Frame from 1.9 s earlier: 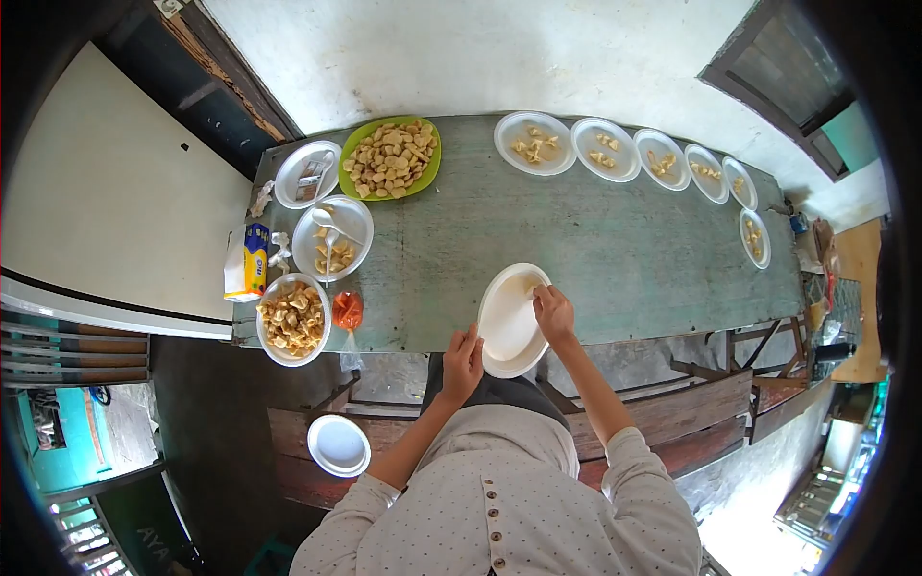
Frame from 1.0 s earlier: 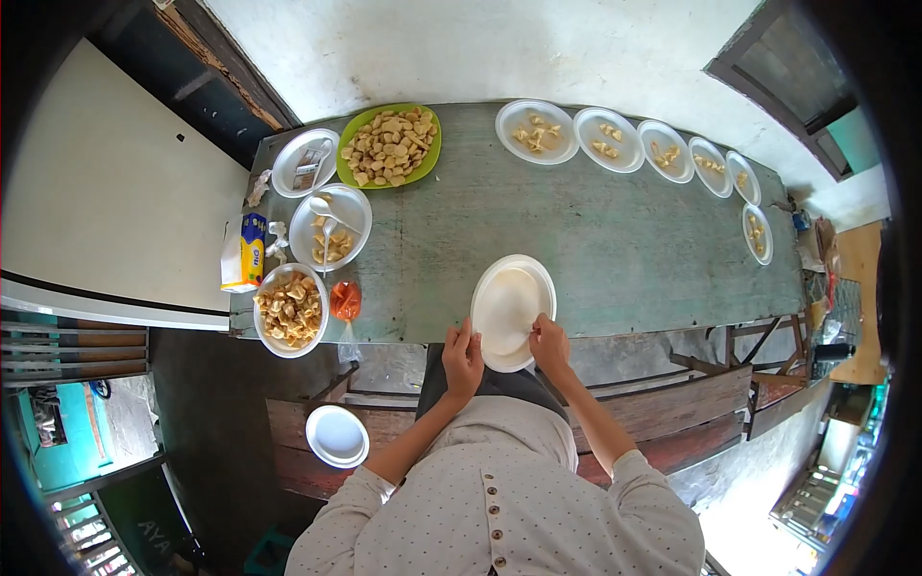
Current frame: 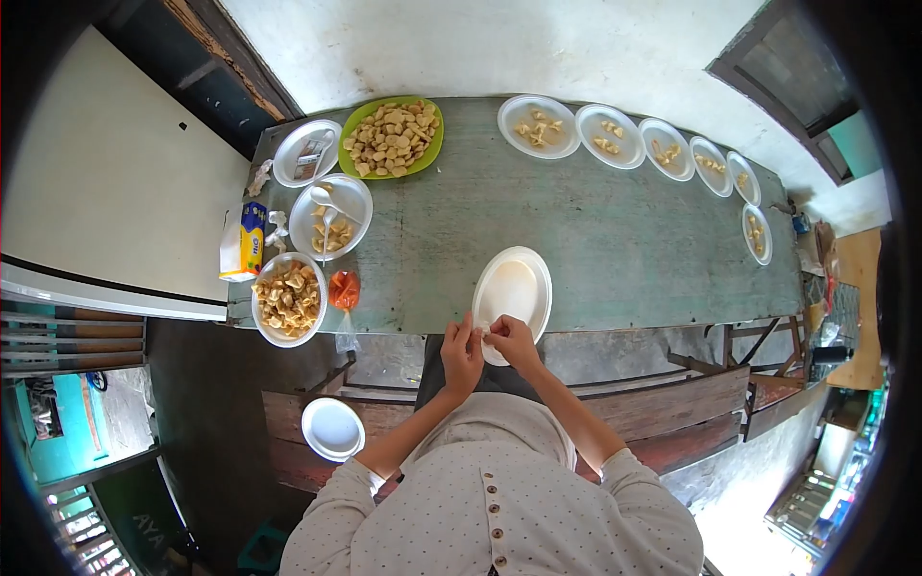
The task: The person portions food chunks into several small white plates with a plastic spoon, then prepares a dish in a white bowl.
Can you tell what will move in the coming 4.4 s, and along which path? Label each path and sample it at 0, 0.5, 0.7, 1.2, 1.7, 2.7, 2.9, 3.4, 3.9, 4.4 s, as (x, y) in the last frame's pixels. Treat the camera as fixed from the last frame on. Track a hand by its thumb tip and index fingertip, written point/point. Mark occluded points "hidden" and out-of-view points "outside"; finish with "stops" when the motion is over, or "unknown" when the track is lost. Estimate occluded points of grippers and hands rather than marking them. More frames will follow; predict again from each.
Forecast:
white disposable plate: (513, 302) (503, 293) (499, 293) (499, 290) (480, 286) (492, 298) (495, 299) (494, 301) (504, 295) (504, 296)
small crumpled white tissue: (487, 336) (489, 301) (489, 297) (478, 343) (544, 329) (524, 254) (501, 245) (449, 320) (474, 315) (478, 317)
left hand: (479, 330)/(470, 311) (473, 322)/(464, 304) (468, 320)/(458, 302) (462, 315)/(450, 299) (442, 308)/(430, 294) (455, 324)/(446, 306) (457, 326)/(449, 308) (456, 327)/(448, 311) (470, 326)/(462, 305) (475, 333)/(466, 307)
right hand: (486, 336)/(492, 334) (483, 304)/(488, 301) (492, 300)/(491, 293) (492, 349)/(481, 344) (550, 334)/(543, 328) (527, 255)/(524, 244) (503, 250)/(501, 242) (461, 319)/(452, 313) (471, 315)/(479, 304) (474, 318)/(481, 310)

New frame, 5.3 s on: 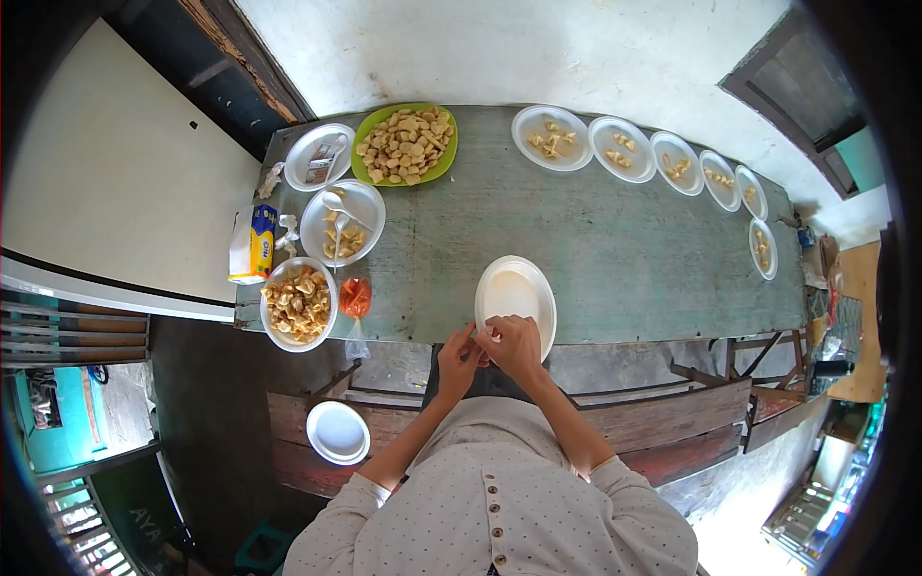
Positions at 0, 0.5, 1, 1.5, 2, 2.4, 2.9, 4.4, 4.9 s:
white disposable plate: (516, 308) (525, 290) (532, 287) (504, 309) (504, 302) (507, 295) (496, 296) (495, 280) (490, 271)
small crumpled white tissue: (510, 324) (523, 320) (539, 298) (555, 276) (571, 253) (555, 257) (521, 270) hidden hidden
left hand: (480, 343)/(475, 322) (448, 334)/(444, 321) (433, 305)/(427, 291) (440, 267)/(455, 269) (448, 281)/(463, 279) (458, 287)/(472, 282) (467, 298)/(476, 289) (469, 290)/(480, 280) (473, 292)/(479, 285)
right hand: (484, 336)/(489, 327) (506, 319)/(512, 312) (583, 289)/(567, 288) (571, 272)/(547, 273) (562, 254)/(568, 246) (553, 260)/(552, 249) (523, 269)/(519, 258) (487, 330)/(481, 323) (489, 332)/(485, 321)

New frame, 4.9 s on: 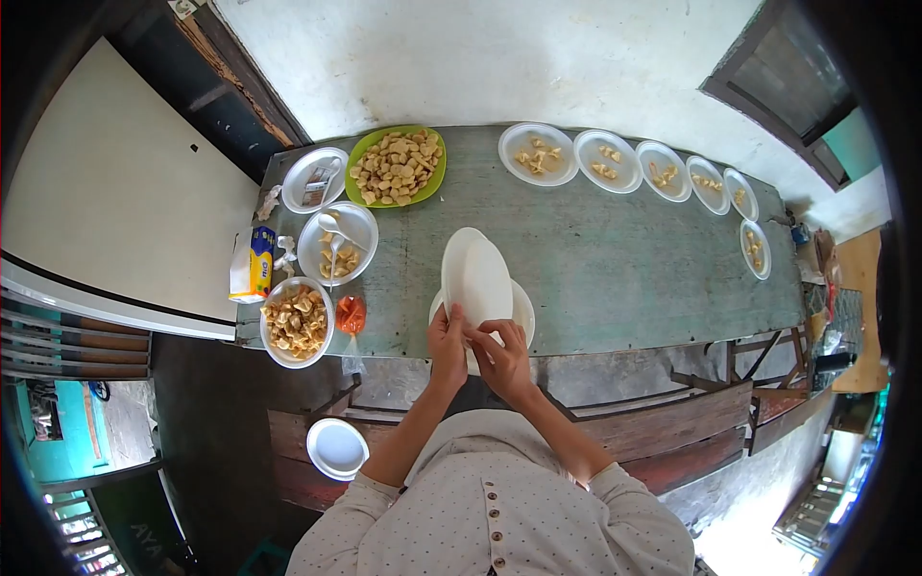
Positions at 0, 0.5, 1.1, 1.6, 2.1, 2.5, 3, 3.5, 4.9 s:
white disposable plate: (475, 285) (460, 289) (458, 290) (460, 300) (452, 286) (460, 291) (469, 296) (470, 303) (491, 327)
small crumpled white tissue: hidden (497, 328) (481, 338) (518, 303) (487, 330) (528, 291) (471, 340) (508, 297) (505, 299)
left hand: (459, 305)/(466, 299) (416, 307)/(419, 292) (408, 319)/(415, 302) (407, 323)/(418, 308) (407, 321)/(416, 304) (405, 318)/(412, 303) (411, 316)/(419, 302) (423, 320)/(429, 307) (452, 329)/(462, 319)
right hand: (476, 343)/(470, 332) (498, 332)/(492, 323) (489, 341)/(477, 335) (520, 307)/(520, 296) (495, 336)/(489, 332) (534, 298)/(533, 285) (481, 349)/(470, 337) (513, 303)/(510, 290) (505, 304)/(500, 291)

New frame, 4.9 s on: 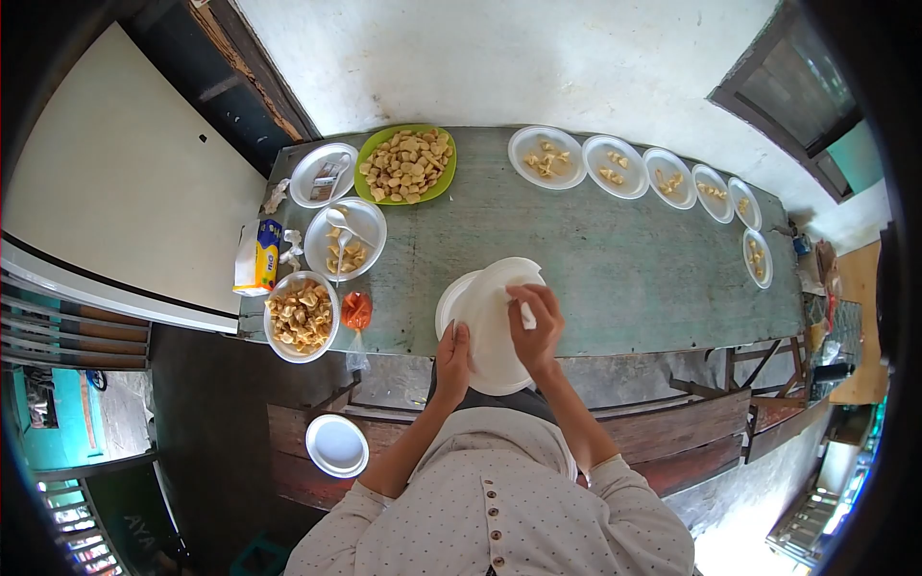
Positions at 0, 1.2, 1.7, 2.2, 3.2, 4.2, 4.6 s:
white disposable plate: (500, 325) (499, 335) (507, 337) (513, 342) (498, 330) (509, 328) (512, 337)
small crumpled white tissue: (516, 298) (519, 302) (567, 286) (548, 282) (525, 313) (567, 310) (563, 313)
left hand: (462, 326)/(471, 318) (462, 334)/(472, 330) (449, 335)/(462, 334) (469, 340)/(474, 337) (485, 345)/(483, 347) (478, 353)/(483, 341) (482, 352)/(486, 338)
right hand: (515, 303)/(512, 289) (519, 309)/(518, 294) (573, 286)/(570, 277) (555, 280)/(551, 271) (522, 312)/(517, 300) (571, 299)/(564, 292) (562, 302)/(555, 296)

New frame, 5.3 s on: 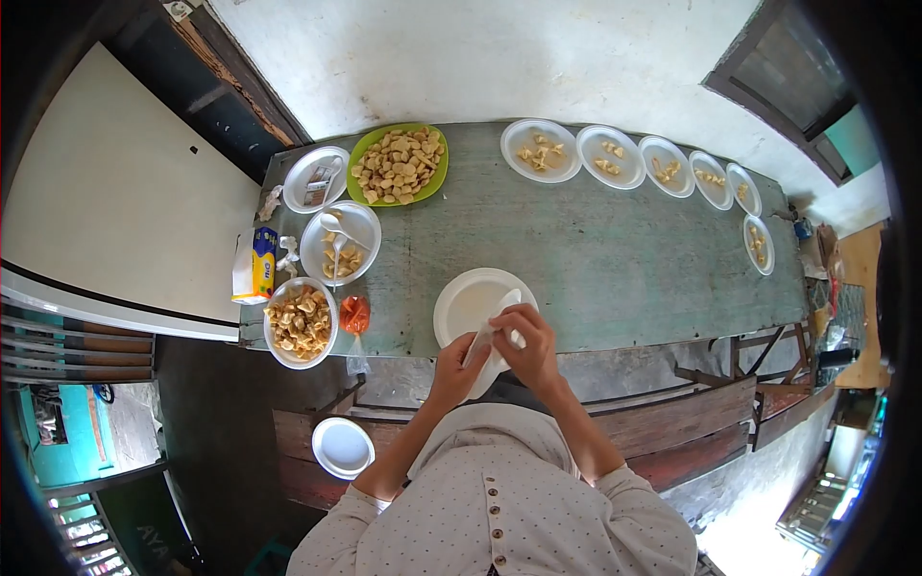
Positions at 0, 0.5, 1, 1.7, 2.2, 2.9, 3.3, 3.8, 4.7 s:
small crumpled white tissue: (510, 336) (512, 333) (552, 309) (517, 324) (521, 309) (522, 323) (535, 313) (540, 294) (539, 313)
left hand: (486, 347)/(487, 340) (487, 346)/(491, 341) (474, 352)/(482, 347) (478, 341)/(486, 335) (468, 335)/(476, 322) (459, 326)/(471, 315) (469, 338)/(479, 326) (465, 340)/(473, 327) (479, 363)/(477, 355)
right hand: (499, 335)/(495, 325) (507, 331)/(504, 321) (552, 301)/(547, 298) (511, 323)/(507, 315) (518, 308)/(515, 299) (515, 319)/(512, 309) (527, 311)/(525, 300) (543, 301)/(544, 290) (539, 310)/(533, 303)

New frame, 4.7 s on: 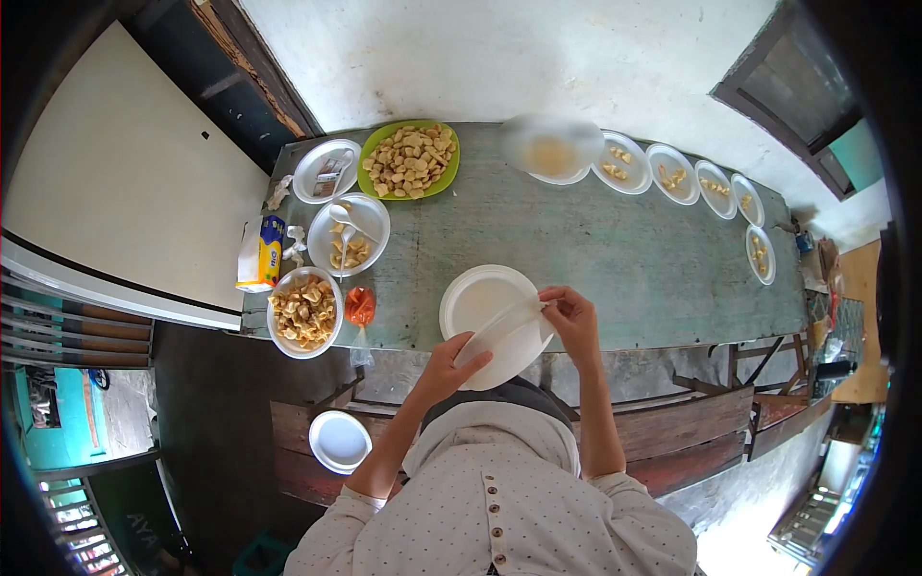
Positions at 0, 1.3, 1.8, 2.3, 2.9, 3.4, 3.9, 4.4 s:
white disposable plate: (506, 343) (485, 311) (493, 320) (507, 326) (516, 328) (497, 320) (499, 324) (504, 329)
small crumpled white tissue: (547, 308) (473, 376) (524, 330) (544, 310) (566, 311) (507, 321) (522, 317) (561, 303)
left hand: (487, 354)/(485, 347) (451, 318)/(461, 309) (467, 327)/(479, 324) (477, 337)/(484, 338) (479, 341)/(487, 337) (482, 328)/(486, 328) (480, 325)/(486, 327) (465, 336)/(476, 335)
right hand: (547, 305)/(542, 297) (484, 382)/(470, 372) (526, 337)/(520, 323) (555, 303)/(549, 292) (570, 301)/(565, 291) (516, 325)/(507, 312) (515, 316)/(511, 300) (561, 291)/(558, 280)

